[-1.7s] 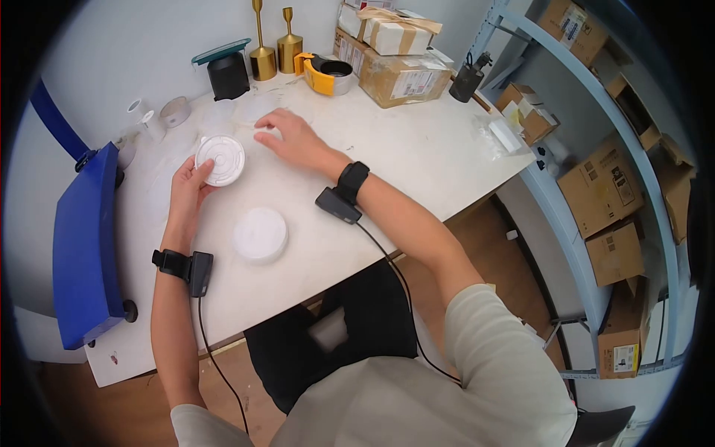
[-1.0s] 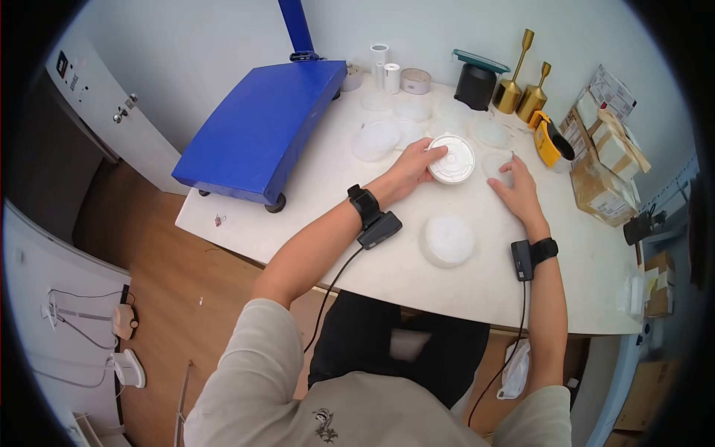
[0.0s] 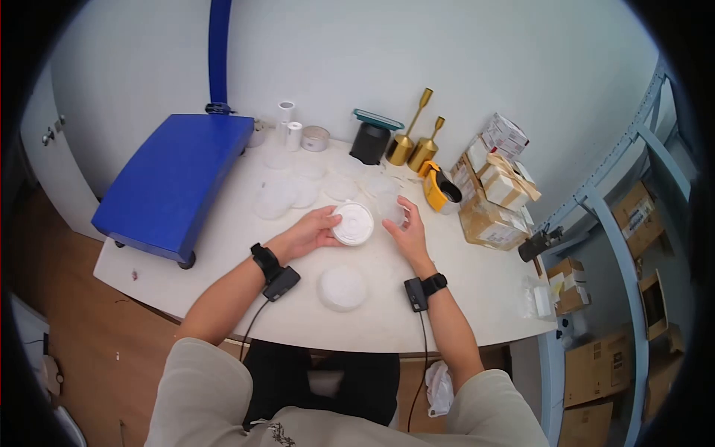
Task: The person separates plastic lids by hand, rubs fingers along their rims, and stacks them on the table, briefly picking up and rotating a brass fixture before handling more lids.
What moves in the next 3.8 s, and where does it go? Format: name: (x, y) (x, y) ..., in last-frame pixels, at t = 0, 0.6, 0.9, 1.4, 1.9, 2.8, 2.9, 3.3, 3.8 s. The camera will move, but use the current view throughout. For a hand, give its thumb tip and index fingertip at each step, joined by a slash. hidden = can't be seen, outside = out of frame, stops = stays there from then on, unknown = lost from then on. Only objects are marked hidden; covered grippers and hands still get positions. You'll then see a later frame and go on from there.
clear round plastic lid: (392, 210) (388, 215) (372, 224) (369, 226) (366, 223) stops
left hand: (342, 215)/(350, 212) (351, 225)/(357, 218) (352, 236)/(359, 221) (352, 231)/(360, 220) (349, 215)/(359, 215) (343, 204)/(358, 212) stops
right hand: (382, 223)/(398, 201) (378, 229)/(393, 202) (368, 240)/(383, 205) (366, 246)/(379, 209) (367, 248)/(376, 215) (370, 247)/(367, 224) (372, 246)/(365, 225) (374, 231)/(382, 209) (377, 224)/(384, 208)

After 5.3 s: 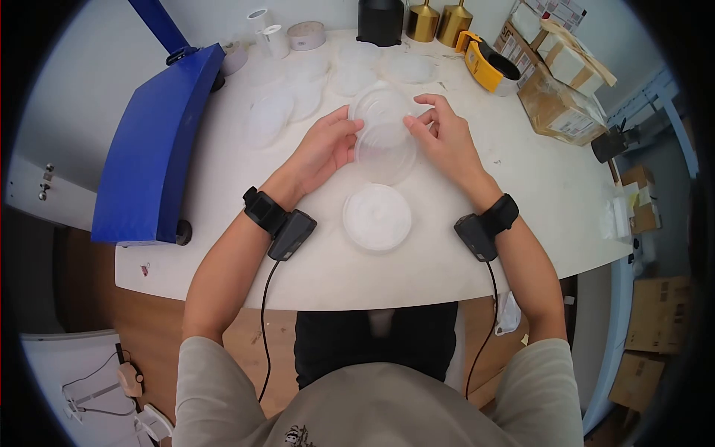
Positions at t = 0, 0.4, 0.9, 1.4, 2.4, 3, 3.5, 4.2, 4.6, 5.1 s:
stack of translucent plastic lids: (380, 114) (374, 114) (382, 124) (385, 126) (384, 126) (385, 129) (373, 117) (370, 113) (373, 117) (357, 103)
clear round plastic lid: (385, 153) (386, 155) (386, 123) (389, 126) (384, 124) (384, 128) hidden hidden hidden hidden
clear round plastic lid: (410, 68) (410, 68) (410, 68) (410, 68) (410, 68) (410, 68) (410, 68) (410, 68) (408, 71) (374, 93)
left hand: (361, 120)/(375, 112) (362, 114)/(376, 109) (352, 102)/(377, 108) (356, 107)/(380, 115) (370, 120)/(383, 115) (371, 122)/(384, 117) (357, 109)/(367, 109) (353, 107)/(363, 105) (348, 105)/(362, 105) (333, 98)/(344, 91)
right hand: (409, 122)/(419, 104) (399, 141)/(407, 111) (409, 122)/(414, 100) (414, 115)/(415, 102) (413, 114)/(417, 102) (410, 116)/(408, 110) (393, 80)/(401, 55) (411, 92)/(414, 64) (405, 98)/(416, 66) (389, 128)/(378, 64)

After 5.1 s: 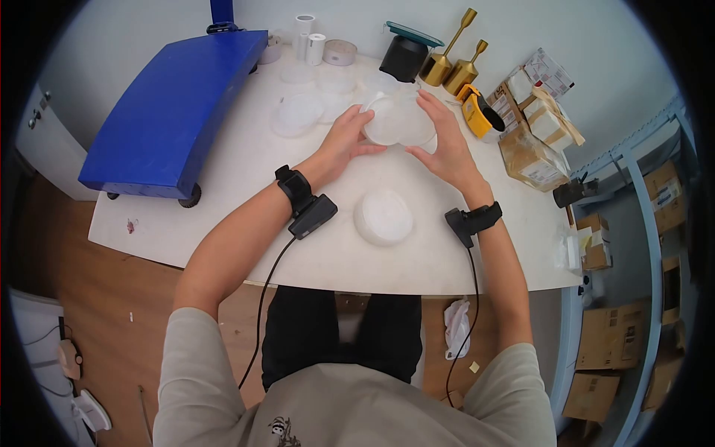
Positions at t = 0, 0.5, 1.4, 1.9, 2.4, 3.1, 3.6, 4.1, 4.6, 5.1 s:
stack of translucent plastic lids: (385, 122) (393, 128) (398, 144) (402, 144) (396, 149) (386, 160) stops
clear round plastic lid: (407, 117) (411, 129) (404, 142) (406, 142) (397, 149) hidden hidden hidden hidden hidden
short brass candlestick: (460, 75) (460, 75) (460, 75) (460, 75) (460, 75) (461, 76) (475, 64) (450, 95) (384, 115) (405, 108)
left hand: (373, 112)/(379, 110) (389, 125)/(391, 121) (387, 117)/(398, 127) (399, 134)/(401, 133) (393, 131)/(396, 134) (382, 137)/(377, 140) (381, 138)/(378, 140) (384, 137)/(381, 124) (401, 147)/(384, 87) (401, 143)/(392, 84)
right hand: (410, 147)/(422, 97) (408, 152)/(420, 113) (422, 136)/(427, 123) (424, 134)/(431, 122) (424, 133)/(419, 132) (466, 51)/(474, 58) (486, 42)/(486, 46) (474, 78)/(466, 74) (411, 122)/(408, 102) (503, 80)/(484, 67)

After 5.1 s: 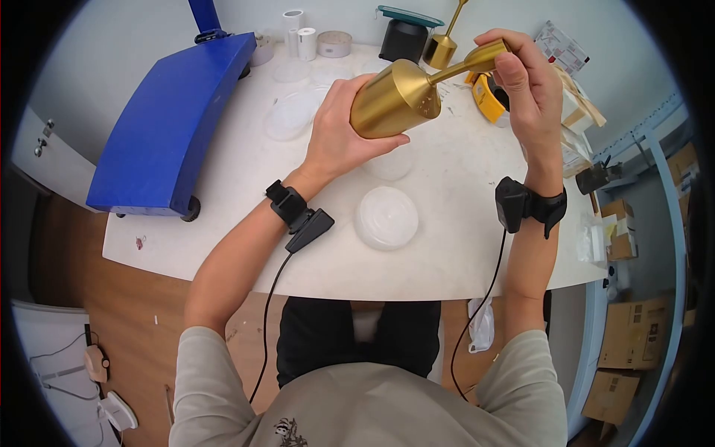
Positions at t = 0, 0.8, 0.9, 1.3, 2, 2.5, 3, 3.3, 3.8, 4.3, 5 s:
short brass candlestick: (397, 98) (410, 94) (425, 91) (524, 115) (476, 107) (624, 143) (512, 127) (433, 142) (408, 108) (395, 101) (399, 106)
left hand: (398, 138)/(378, 74) (409, 142)/(375, 67) (407, 148)/(377, 65) (390, 120)/(363, 60) (386, 113)/(367, 65) (367, 104)/(359, 69) (369, 99)/(373, 76) (407, 131)/(424, 130) (410, 153)/(398, 90) (406, 148)/(390, 80) (403, 151)/(394, 83)
right hand: (501, 55)/(479, 41) (451, 62)/(443, 72) (489, 50)/(483, 51) (658, 134)/(643, 134) (457, 181)/(460, 156) unknown

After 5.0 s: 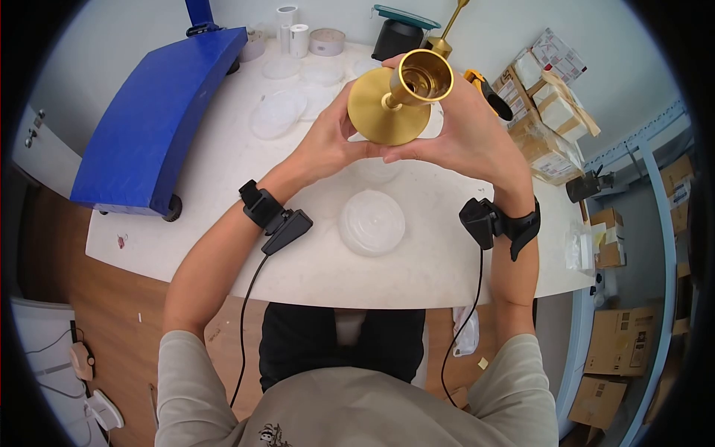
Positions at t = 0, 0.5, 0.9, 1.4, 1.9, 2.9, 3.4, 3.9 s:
short brass candlestick: (389, 107) (394, 104) (391, 100) (384, 93) (483, 57) (478, 48) (465, 56) (462, 59)
left hand: (391, 154)/(386, 83) (394, 155)/(388, 86) (402, 152)/(385, 94) (396, 145)/(373, 92) (387, 123)/(375, 78) (374, 117)/(376, 96) stops
right hand: (388, 156)/(389, 68) (392, 154)/(394, 63) (388, 133)/(404, 57) (379, 129)/(385, 76) (478, 66)/(496, 43) (467, 42)/(499, 45) (459, 52)/(479, 56) (456, 56)/(476, 63)

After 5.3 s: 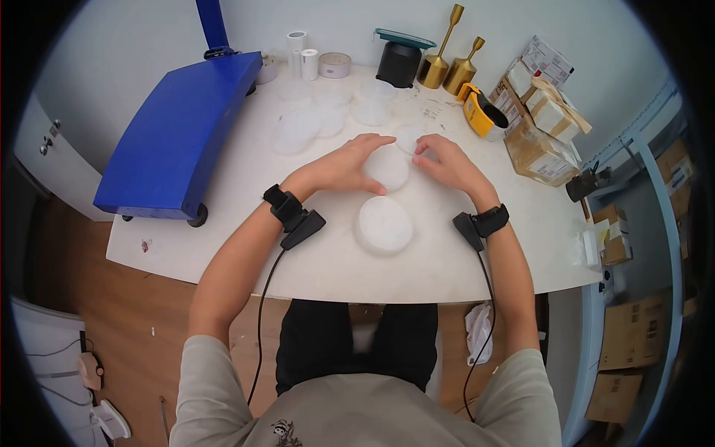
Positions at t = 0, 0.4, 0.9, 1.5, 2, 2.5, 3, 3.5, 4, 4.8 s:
stack of translucent plastic lids: (387, 169) (383, 154) (387, 151) (384, 143) (384, 141) (386, 145) (385, 149) (367, 127) (366, 129) (377, 137)
clear round plastic lid: (417, 141) (401, 149) (407, 150) (404, 144) (409, 146) (410, 149) (407, 153) (417, 132) (458, 137) (411, 138)
left hand: (380, 194)/(394, 140) (394, 177)/(383, 130) (401, 176)/(388, 129) (402, 161)/(377, 120) (403, 169)/(390, 115) (408, 147)/(384, 127) (409, 161)/(385, 129) (390, 117)/(378, 108) (374, 108)/(373, 110) (401, 146)/(374, 119)
right hand: (418, 163)/(421, 152) (412, 172)/(414, 138) (394, 187)/(410, 122) (402, 174)/(409, 169) (410, 174)/(410, 170) (414, 164)/(413, 164) (409, 174)/(408, 172) (431, 146)/(425, 148) (478, 133)/(473, 134) (414, 154)/(416, 153)

